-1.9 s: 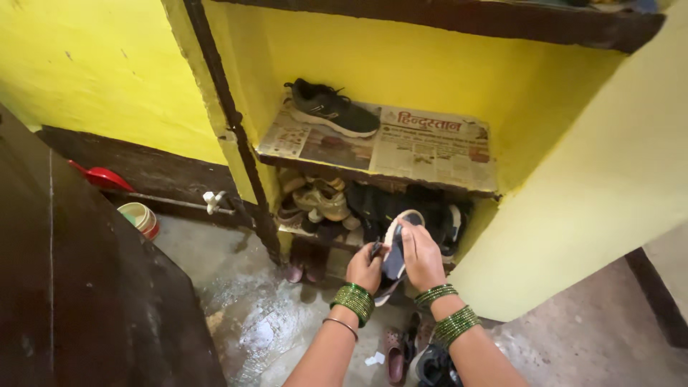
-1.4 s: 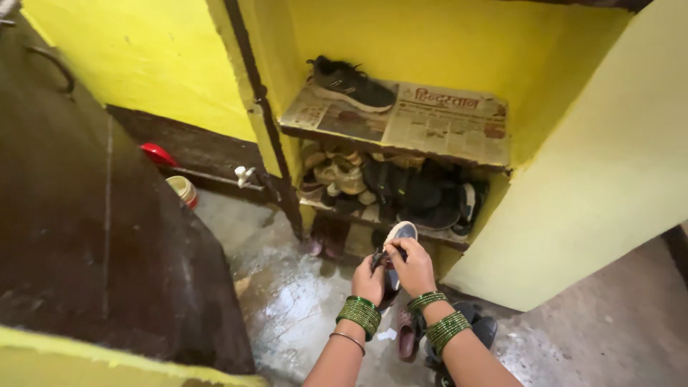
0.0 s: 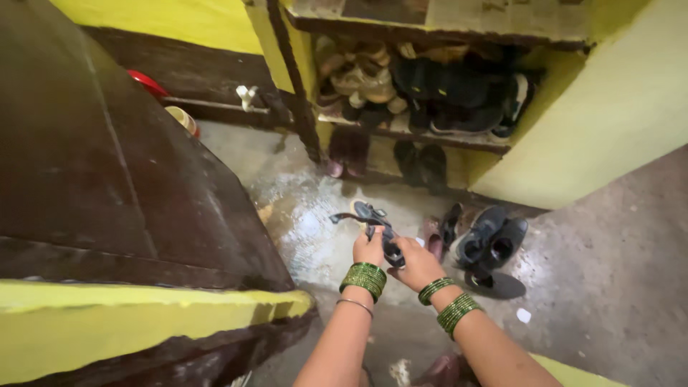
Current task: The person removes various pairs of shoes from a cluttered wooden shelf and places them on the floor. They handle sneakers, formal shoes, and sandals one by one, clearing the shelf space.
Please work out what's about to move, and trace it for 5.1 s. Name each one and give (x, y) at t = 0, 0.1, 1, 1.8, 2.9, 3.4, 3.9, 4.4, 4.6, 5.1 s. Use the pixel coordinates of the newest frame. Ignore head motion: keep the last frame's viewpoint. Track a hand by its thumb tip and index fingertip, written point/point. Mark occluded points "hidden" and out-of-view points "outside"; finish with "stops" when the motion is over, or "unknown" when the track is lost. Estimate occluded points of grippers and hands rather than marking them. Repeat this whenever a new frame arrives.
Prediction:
small dark sandal with cream sole: (377, 228) (387, 232) (409, 251) (415, 242) (426, 229) stops
left hand: (378, 227)/(382, 228) (391, 233)/(394, 233) (408, 253)/(402, 250) (385, 256)/(379, 251) (412, 258)/(407, 254) (417, 260)/(411, 256) (420, 246)/(414, 241) (418, 217)/(412, 211) (411, 202)/(405, 196) (400, 174)/(396, 169)
right hand: (390, 271)/(394, 241) (402, 274)/(408, 247) (425, 275)/(437, 262) (413, 256)/(423, 249) (442, 236)/(447, 230) (436, 244)/(441, 241) (429, 245)/(433, 241) (430, 218)/(436, 212) (422, 201)/(429, 194) (406, 165)/(413, 158)

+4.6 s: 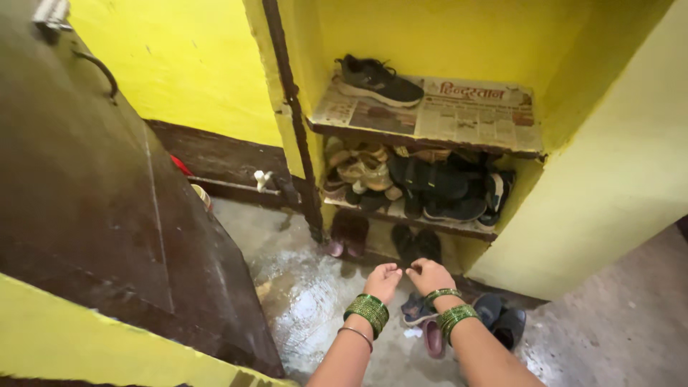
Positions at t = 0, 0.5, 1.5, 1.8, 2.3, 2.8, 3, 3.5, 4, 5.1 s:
left hand: (399, 272)/(394, 267) (388, 247)/(386, 243) (387, 201)/(381, 199) (383, 197)/(378, 195) (374, 177)/(370, 176) (362, 170)/(359, 170) (362, 165)/(357, 165) (378, 153)/(367, 150) (379, 148)/(367, 124) (374, 148)/(367, 132)
right hand: (408, 272)/(414, 266) (391, 239)/(398, 234) (404, 185)/(406, 182) (402, 180)/(403, 178) (394, 161)/(397, 159) (383, 151)/(386, 150) (381, 145)/(383, 145) (387, 132)/(390, 128) (390, 133)/(391, 128) (369, 88)/(370, 67)

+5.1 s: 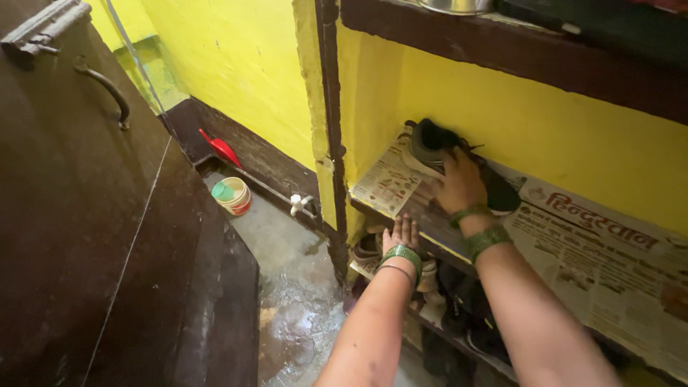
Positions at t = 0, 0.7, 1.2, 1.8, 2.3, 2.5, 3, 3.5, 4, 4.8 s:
blue-grey sneaker with white sole: (460, 167) (456, 168) (465, 183) (469, 218) (472, 215) (468, 217) (475, 219) (441, 214) (321, 266) (281, 328)
left hand: (416, 245)/(413, 218) (406, 248)/(411, 220) (416, 250)/(413, 219) (413, 248)/(411, 217) (408, 287)/(405, 240) (395, 312)/(385, 264) (369, 334)/(359, 294) (385, 318)/(368, 276) (330, 309)/(297, 270) (272, 350)/(263, 314)
right hand: (431, 180)/(442, 150) (440, 171)/(443, 153) (490, 194)/(483, 175) (502, 234)/(491, 228) (499, 237)/(479, 221) (494, 222)/(476, 214) (479, 215)/(502, 193) (469, 212)/(470, 182) (348, 283)/(330, 250) (278, 355)/(273, 346)

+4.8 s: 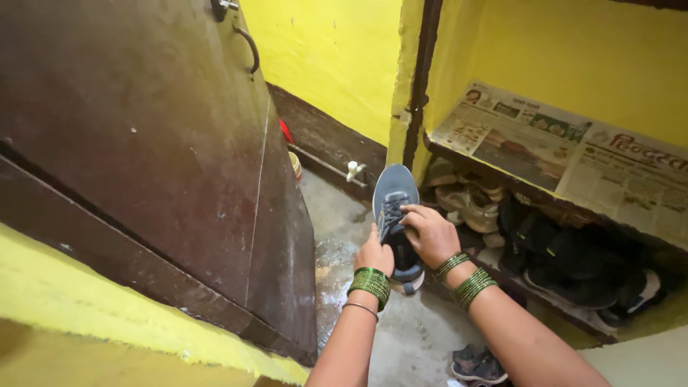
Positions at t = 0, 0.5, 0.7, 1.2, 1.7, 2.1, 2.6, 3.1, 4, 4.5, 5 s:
blue-grey sneaker with white sole: (398, 224) (420, 235) (434, 238) (470, 252) (540, 308) (548, 361) (516, 356) outside outside outside outside
left hand: (385, 246)/(373, 223) (401, 256)/(395, 227) (413, 260)/(404, 232) (441, 270)/(426, 242) (492, 306)/(472, 279) (497, 343)/(477, 309) (490, 351)/(474, 324) outside outside outside outside
right hand: (407, 231)/(405, 223) (432, 236)/(432, 227) (443, 246)/(444, 236) (482, 280)/(494, 274) (513, 354)/(522, 339) outside/(518, 381) outside outside outside outside outside

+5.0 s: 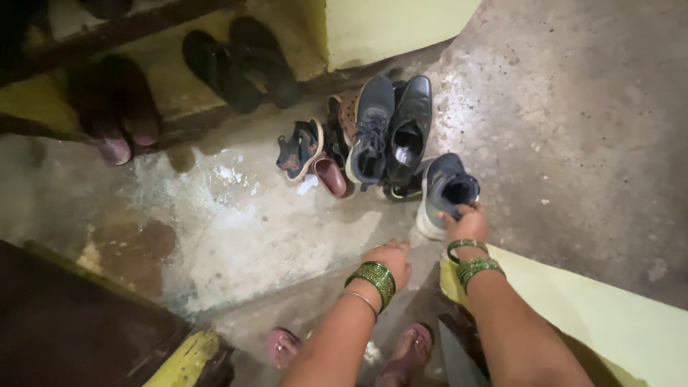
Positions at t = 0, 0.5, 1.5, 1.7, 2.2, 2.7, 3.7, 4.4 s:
blue-grey sneaker with white sole: (446, 193) (440, 156) (463, 215) stops
left hand: (408, 265)/(405, 248) (393, 259)/(392, 237) (271, 360)/(251, 299) outside/(122, 324) unknown
right hand: (442, 215)/(457, 208) (422, 198)/(429, 190) (306, 238)/(306, 226) (200, 257)/(206, 236) outside outside outside outside

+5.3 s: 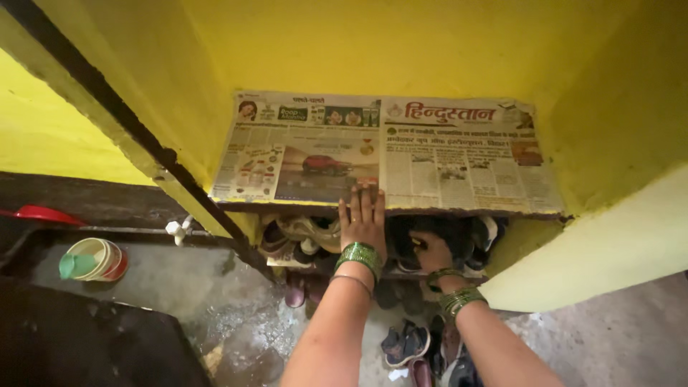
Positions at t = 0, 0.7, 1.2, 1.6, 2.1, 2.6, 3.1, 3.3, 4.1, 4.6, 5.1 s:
navy strap sandal with neon tabs: (414, 239) (466, 295) (446, 326) (442, 359) (436, 367) (440, 379) (429, 376) (415, 366) (404, 315) (438, 375) (385, 372)
left hand: (376, 231)/(378, 187) (446, 289)/(453, 243) (457, 307)/(465, 305) (456, 305)/(467, 298) (447, 317)/(458, 312) (456, 360)/(459, 359) (431, 315)/(439, 318) (422, 308)/(438, 308) (408, 282)/(422, 280) (436, 330)/(460, 325) (381, 316)/(397, 312)
right hand: (415, 248)/(412, 232) (481, 309)/(484, 287) (483, 351)/(480, 325) (496, 370)/(494, 354) (490, 338)/(480, 326) (485, 278)/(477, 269) (451, 357)/(442, 349) outside/(441, 373) outside outside outside

